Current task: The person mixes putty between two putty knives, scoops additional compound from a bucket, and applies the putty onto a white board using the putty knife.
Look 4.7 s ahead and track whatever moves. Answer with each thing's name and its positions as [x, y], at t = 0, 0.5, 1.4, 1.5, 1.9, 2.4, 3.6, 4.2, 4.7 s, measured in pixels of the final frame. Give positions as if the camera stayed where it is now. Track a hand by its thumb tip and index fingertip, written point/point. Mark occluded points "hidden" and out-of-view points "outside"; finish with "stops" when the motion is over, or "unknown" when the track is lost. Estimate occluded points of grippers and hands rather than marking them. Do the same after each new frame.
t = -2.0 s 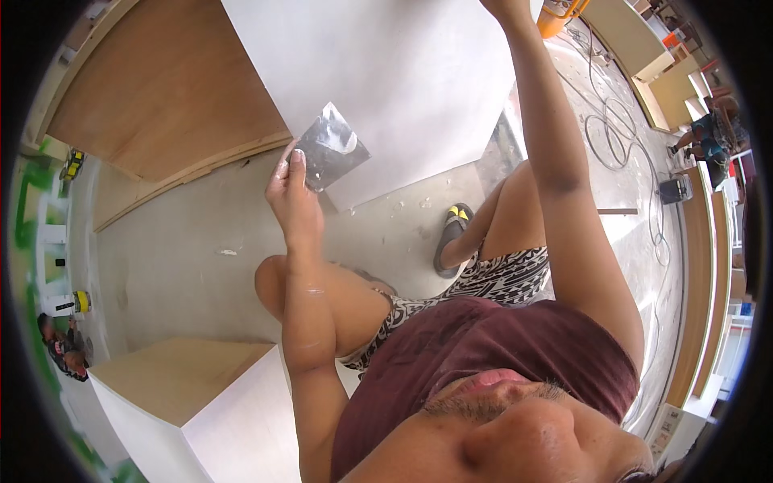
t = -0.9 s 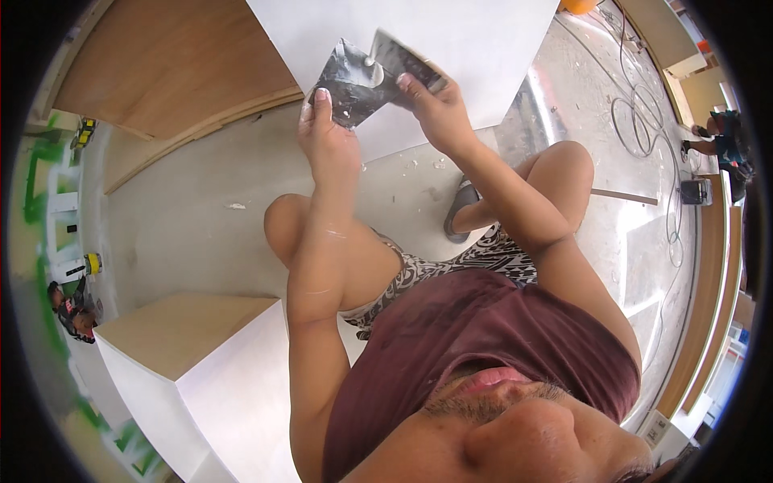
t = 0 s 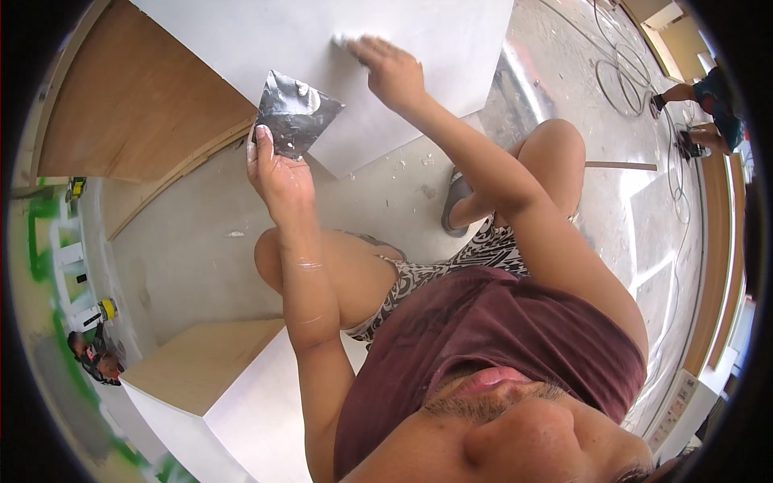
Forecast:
metal putty knife blade: [296, 114] [295, 115] [306, 98] [327, 94] [396, 87] [386, 124] [390, 131] [391, 136] [393, 138]
metal putty knife with dark grip: [347, 43] [376, 27] [435, 80] [448, 86] [465, 102] outside hidden outside hidden
left hand: [259, 128]/[264, 113] [257, 132]/[262, 117] [269, 113]/[270, 99] [294, 102]/[296, 87] [367, 97]/[366, 74] [354, 122]/[361, 111] [354, 124]/[365, 115] [351, 133]/[363, 122] [353, 132]/[365, 122]
right hand: [383, 52]/[360, 29] [389, 56]/[379, 30] [440, 72]/[436, 65] [456, 77]/[451, 63] [467, 96]/[464, 79] outside outside outside outside

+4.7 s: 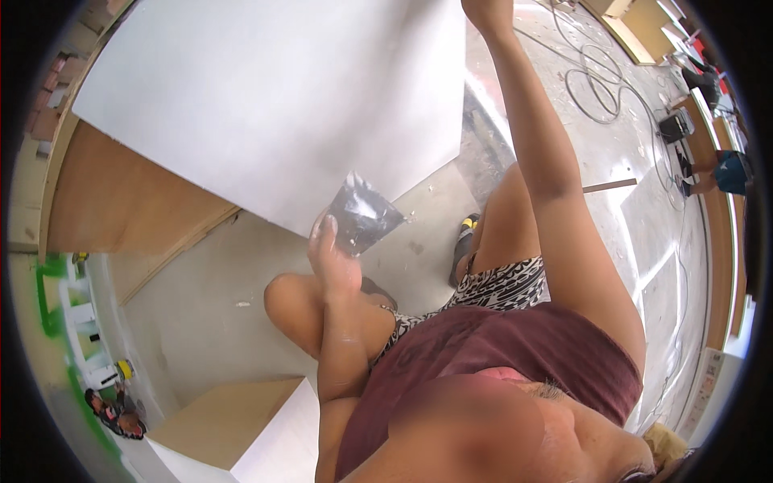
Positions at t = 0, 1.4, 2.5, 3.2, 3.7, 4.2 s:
metal putty knife blade: [362, 215] [325, 193] [311, 206] [366, 209] [360, 212] [369, 210]
metal putty knife with dark grip: hidden [388, 175] [346, 165] [402, 138] hidden hidden
left hand: [326, 216]/[336, 204] [299, 206]/[304, 196] [283, 221]/[286, 207] [343, 215]/[341, 202] [333, 214]/[336, 204] [341, 210]/[348, 202]
right hand: outside [389, 171]/[376, 156] [347, 165]/[333, 147] [402, 124]/[393, 119] [445, 44]/[445, 35] [455, 33]/[453, 26]

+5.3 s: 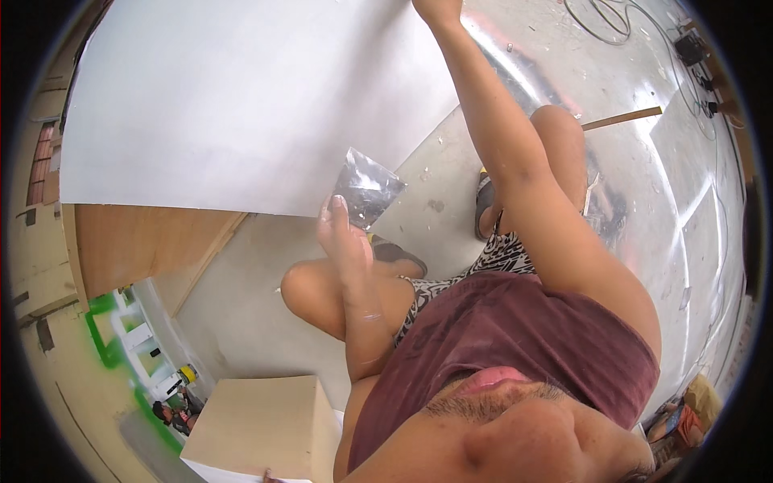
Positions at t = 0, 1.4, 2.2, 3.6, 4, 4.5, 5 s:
metal putty knife blade: [366, 188] [311, 190] [330, 194] [328, 201] [322, 210] [311, 208] [308, 201]
metal putty knife with dark grip: hidden [330, 136] [405, 34] [291, 99] [305, 118] [319, 139] [347, 186]
left hand: [336, 197]/[345, 185] [286, 214]/[291, 196] [310, 212]/[308, 202] [300, 221]/[305, 206] [293, 231]/[298, 215] [285, 229]/[289, 214] [289, 218]/[287, 206]
right hand: outside [336, 139]/[317, 118] [400, 31]/[406, 24] [307, 105]/[290, 84] [424, 1]/outside [345, 141]/[323, 123] [340, 184]/[326, 171]

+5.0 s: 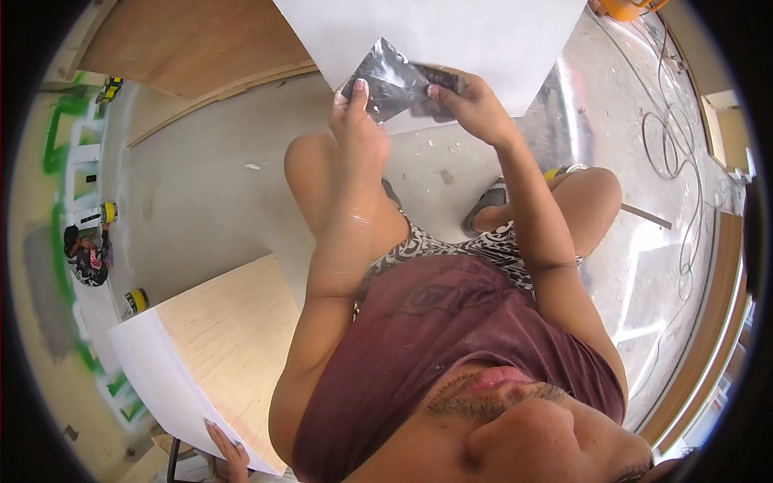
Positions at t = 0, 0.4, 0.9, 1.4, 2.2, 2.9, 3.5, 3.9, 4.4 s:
metal putty knife blade: [386, 81] [411, 103] [395, 112] [417, 105] [392, 84] [423, 89] [420, 81] [455, 106] [432, 99]
metal putty knife with dark grip: [436, 92] [448, 80] [547, 40] [512, 42] [439, 54] [466, 113] [493, 79] [491, 101] [478, 92]
left hand: [359, 81]/[361, 73] [401, 91]/[400, 82] [373, 105]/[372, 95] [390, 95]/[392, 91] [361, 83]/[361, 75] [398, 85]/[402, 78] [393, 73]/[399, 66] [437, 97]/[441, 88] [417, 96]/[411, 88]
right hand: [436, 84]/[426, 69] [451, 75]/[451, 67] [556, 36]/[559, 28] [562, 54]/[570, 47] [431, 64]/[426, 45] [466, 108]/[456, 85] [496, 88]/[491, 73] [486, 90]/[476, 84] [477, 99]/[469, 88]

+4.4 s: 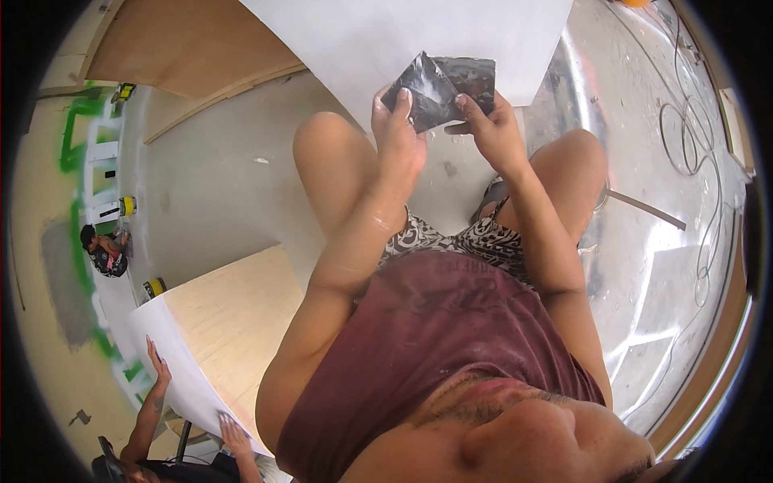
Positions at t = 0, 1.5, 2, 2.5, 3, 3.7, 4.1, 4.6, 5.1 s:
metal putty knife blade: [423, 93] [400, 153] [416, 110] [417, 112] [419, 107] [377, 118] [392, 115] [399, 118] [404, 124]
metal putty knife with dark grip: [466, 83] [442, 139] [501, 75] [455, 143] [468, 124] [489, 113] [464, 125] [448, 132] [455, 125]
left hand: [407, 90]/[402, 83] [426, 127]/[445, 152] [390, 110]/[394, 113] [391, 107]/[387, 107] [388, 115]/[389, 113] [342, 125]/[346, 119] [361, 120]/[369, 113] [406, 133]/[404, 119] [410, 133]/[409, 116]
right hand: [465, 91]/[458, 80] [440, 127]/[456, 123] [510, 78]/[507, 73] [456, 116]/[455, 105] [473, 103]/[474, 104] [494, 106]/[499, 99] [471, 107]/[464, 100] [448, 118]/[447, 107] [456, 109]/[458, 98]

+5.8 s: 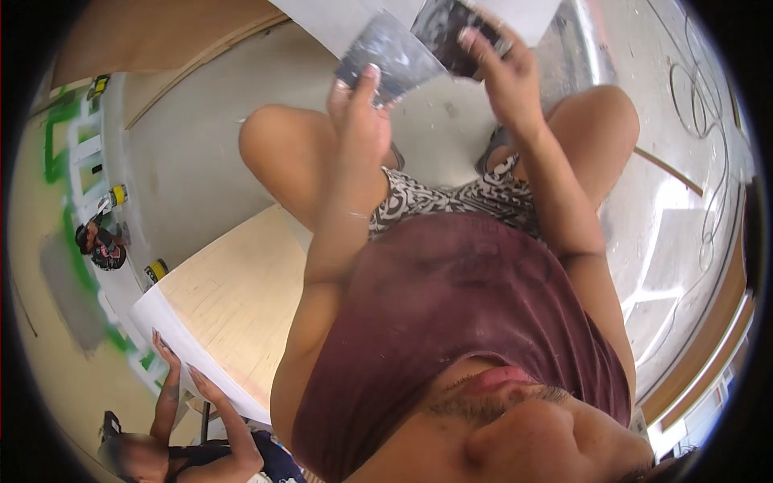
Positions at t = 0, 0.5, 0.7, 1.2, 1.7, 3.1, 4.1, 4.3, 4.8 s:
metal putty knife blade: [386, 58] [381, 63] [382, 62] [376, 58] [351, 60] [381, 56] [384, 64] [387, 65] [390, 61]
metal putty knife with dark grip: [457, 35] [440, 68] [440, 66] [437, 66] [470, 41] [444, 56] [439, 56] [440, 61] [454, 53]
left hand: [369, 65]/[363, 51] [371, 71]/[369, 57] [373, 72]/[371, 55] [366, 69]/[362, 57] [336, 65]/[337, 53] [371, 66]/[362, 52] [374, 73]/[365, 65] [379, 75]/[363, 67] [394, 71]/[386, 61]
right hand: [468, 32]/[463, 19] [446, 69]/[433, 45] [443, 70]/[430, 48] [442, 69]/[427, 45] [476, 29]/[482, 23] [428, 74]/[422, 73] [432, 71]/[421, 43] [429, 74]/[425, 68] [436, 72]/[433, 69]

